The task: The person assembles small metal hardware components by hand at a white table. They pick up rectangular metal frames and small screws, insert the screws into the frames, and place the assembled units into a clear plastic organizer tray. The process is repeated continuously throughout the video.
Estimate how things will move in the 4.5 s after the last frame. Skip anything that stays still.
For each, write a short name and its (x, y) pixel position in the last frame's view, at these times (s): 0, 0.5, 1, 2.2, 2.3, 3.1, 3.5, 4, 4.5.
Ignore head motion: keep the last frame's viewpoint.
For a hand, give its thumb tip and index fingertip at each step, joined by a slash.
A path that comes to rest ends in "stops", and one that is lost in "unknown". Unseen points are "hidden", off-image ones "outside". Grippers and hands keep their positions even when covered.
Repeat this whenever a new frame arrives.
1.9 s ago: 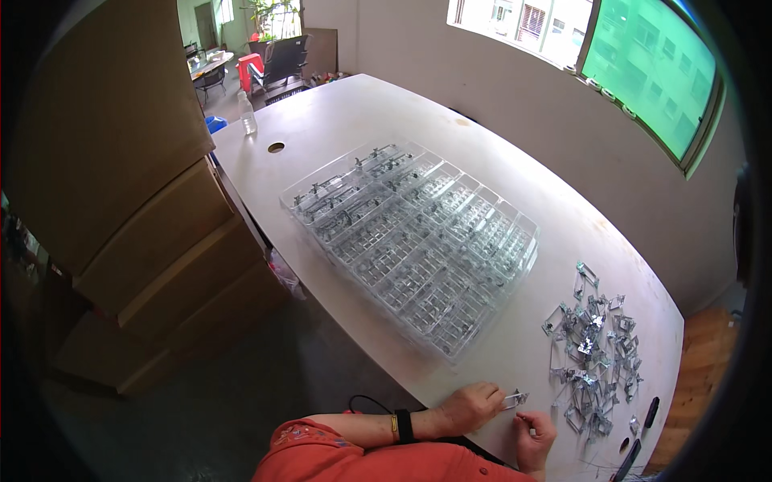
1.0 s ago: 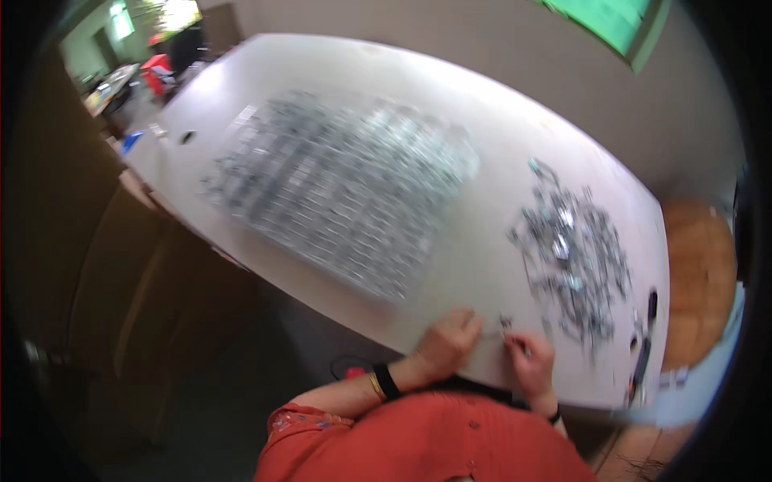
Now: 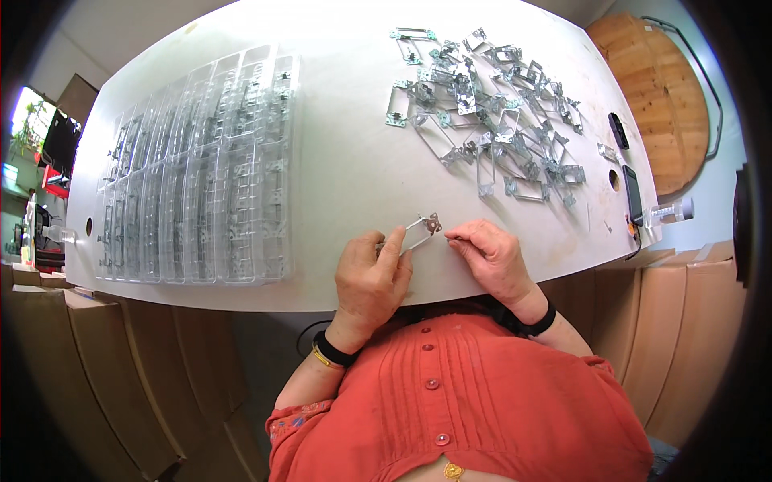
rectangular metal frame: (414, 236) (414, 233) (422, 246) stops
small dark screw: (452, 240) (450, 235) (446, 222) (443, 227) (443, 227) (445, 233) (449, 229) (447, 234) (446, 236)
left hand: (399, 254)/(399, 227) (404, 257)/(398, 225) (407, 267)/(407, 236) stops
right hand: (456, 243)/(451, 233) (456, 241)/(449, 229) (450, 222)/(453, 214) (446, 223)/(451, 220) (446, 223)/(451, 220) (445, 224)/(453, 221) (456, 227)/(456, 221) (451, 232)/(454, 226) (451, 232)/(455, 227)

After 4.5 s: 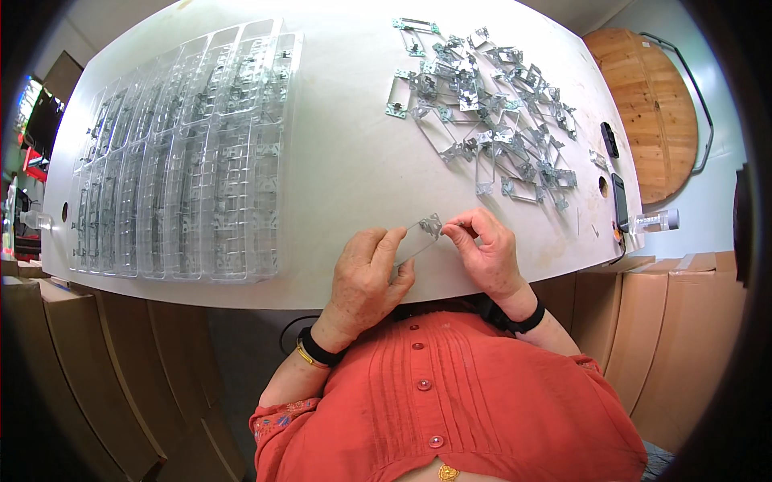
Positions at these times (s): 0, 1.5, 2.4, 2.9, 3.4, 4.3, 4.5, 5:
rectangular metal frame: (415, 241) (412, 241) (412, 240) (412, 240) (412, 240) (408, 220) (419, 216) (428, 216)
small dark screw: (443, 233) (439, 242) (461, 245) (457, 243) (445, 244) (427, 260) (430, 262) (460, 238)
left hand: (403, 261)/(402, 228) (396, 248)/(398, 221) outside outside (388, 266)/(373, 241) (420, 235)/(396, 237) (428, 233)/(397, 228) (430, 237)/(406, 222)
right hand: (448, 229)/(452, 224) (446, 237)/(451, 232) (465, 239)/(469, 236) (459, 240)/(464, 233) (447, 240)/(449, 235) (431, 258)/(427, 256) (432, 262)/(429, 260) (464, 242)/(460, 234)

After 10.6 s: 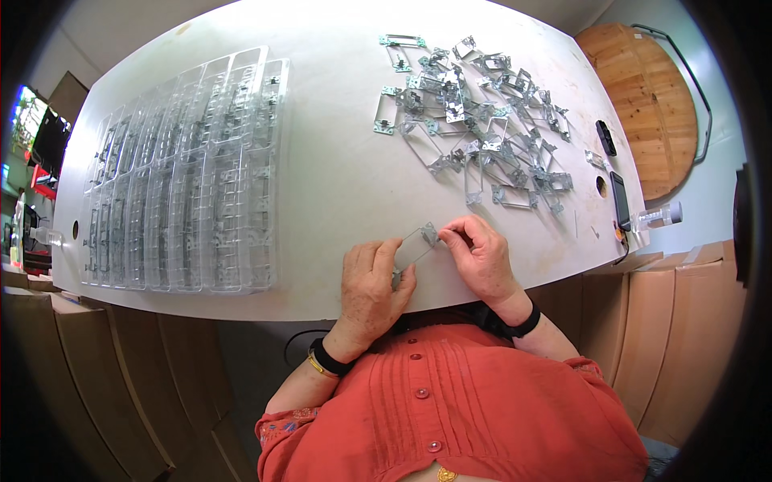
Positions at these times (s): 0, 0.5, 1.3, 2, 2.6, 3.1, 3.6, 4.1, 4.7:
rectangular metal frame: (413, 249) (413, 250) (420, 253) (420, 240) (411, 238) (395, 245) (404, 236) (367, 201) (94, 142)
small dark screw: (439, 237) (439, 238) (442, 232) (461, 224) (464, 226) (481, 227) (483, 232) (473, 232) (449, 248)
left hand: (406, 269)/(399, 240) (407, 269)/(400, 240) (411, 267)/(401, 240) (420, 254)/(404, 242) (398, 235)/(382, 238) (365, 260)/(363, 253) (385, 261)/(386, 252) (356, 238)/(349, 236) (94, 160)/(94, 161)
right hand: (445, 234)/(447, 230) (442, 235)/(446, 231) (448, 233)/(447, 228) (465, 219)/(467, 220) (469, 220)/(471, 221) (485, 219)/(486, 218) (487, 224)/(488, 225) (475, 222)/(474, 224) (451, 238)/(452, 238)

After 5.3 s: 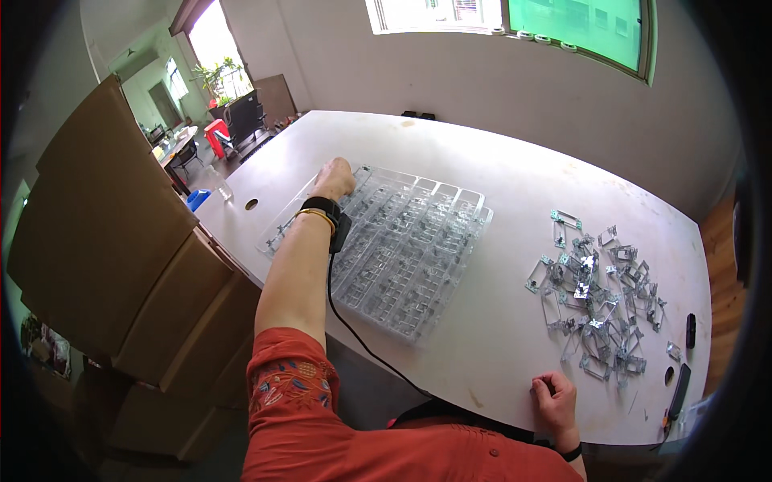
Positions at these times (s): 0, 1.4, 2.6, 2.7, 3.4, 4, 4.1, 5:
small dark screw: (532, 389) (534, 389) (531, 389) (531, 389) (542, 380) (531, 386) (525, 386) (573, 376)
left hand: (345, 184)/(344, 180) (351, 188)/(350, 185) (350, 185)/(347, 181) (352, 184)/(349, 180) (506, 377)/(505, 364) (500, 382)/(504, 376) (492, 381)/(499, 375) (485, 375)/(490, 374)
right hand: (536, 382)/(537, 383) (537, 381)/(538, 383) (537, 380)/(537, 382) (537, 380)/(537, 382) (545, 379)/(544, 376) (532, 388)/(533, 385) (524, 388)/(527, 386) (562, 365)/(566, 362)

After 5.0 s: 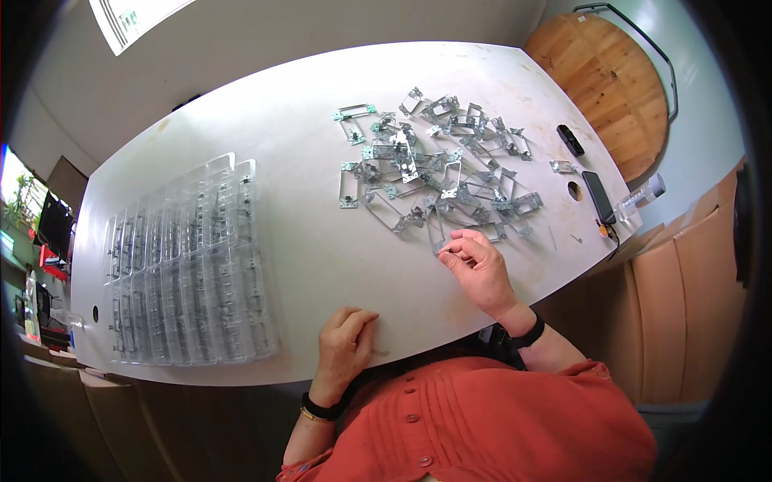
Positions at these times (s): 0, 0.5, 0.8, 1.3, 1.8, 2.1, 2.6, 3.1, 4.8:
rectangular metal frame: (435, 231) (421, 260) (383, 305) (390, 319) (389, 330) (391, 342) (396, 354) (374, 324) (374, 318)
small dark screw: (464, 259) (442, 279) (435, 288) (424, 303) (430, 300) (428, 296) (430, 288) (429, 276) (406, 292)
left hand: (370, 320)/(373, 315) (370, 320)/(374, 315) (364, 321)/(363, 303) (367, 328)/(363, 304) (400, 353)/(382, 324) (397, 358)/(386, 340) (394, 362)/(394, 349) (377, 322)/(374, 313) (384, 334)/(374, 312)
right hand: (443, 256)/(445, 250) (419, 283)/(420, 279) (408, 335)/(406, 330) (430, 308)/(427, 303) (437, 302)/(431, 298) (434, 297)/(429, 293) (433, 291)/(429, 287) (434, 282)/(432, 276) (409, 289)/(411, 284)

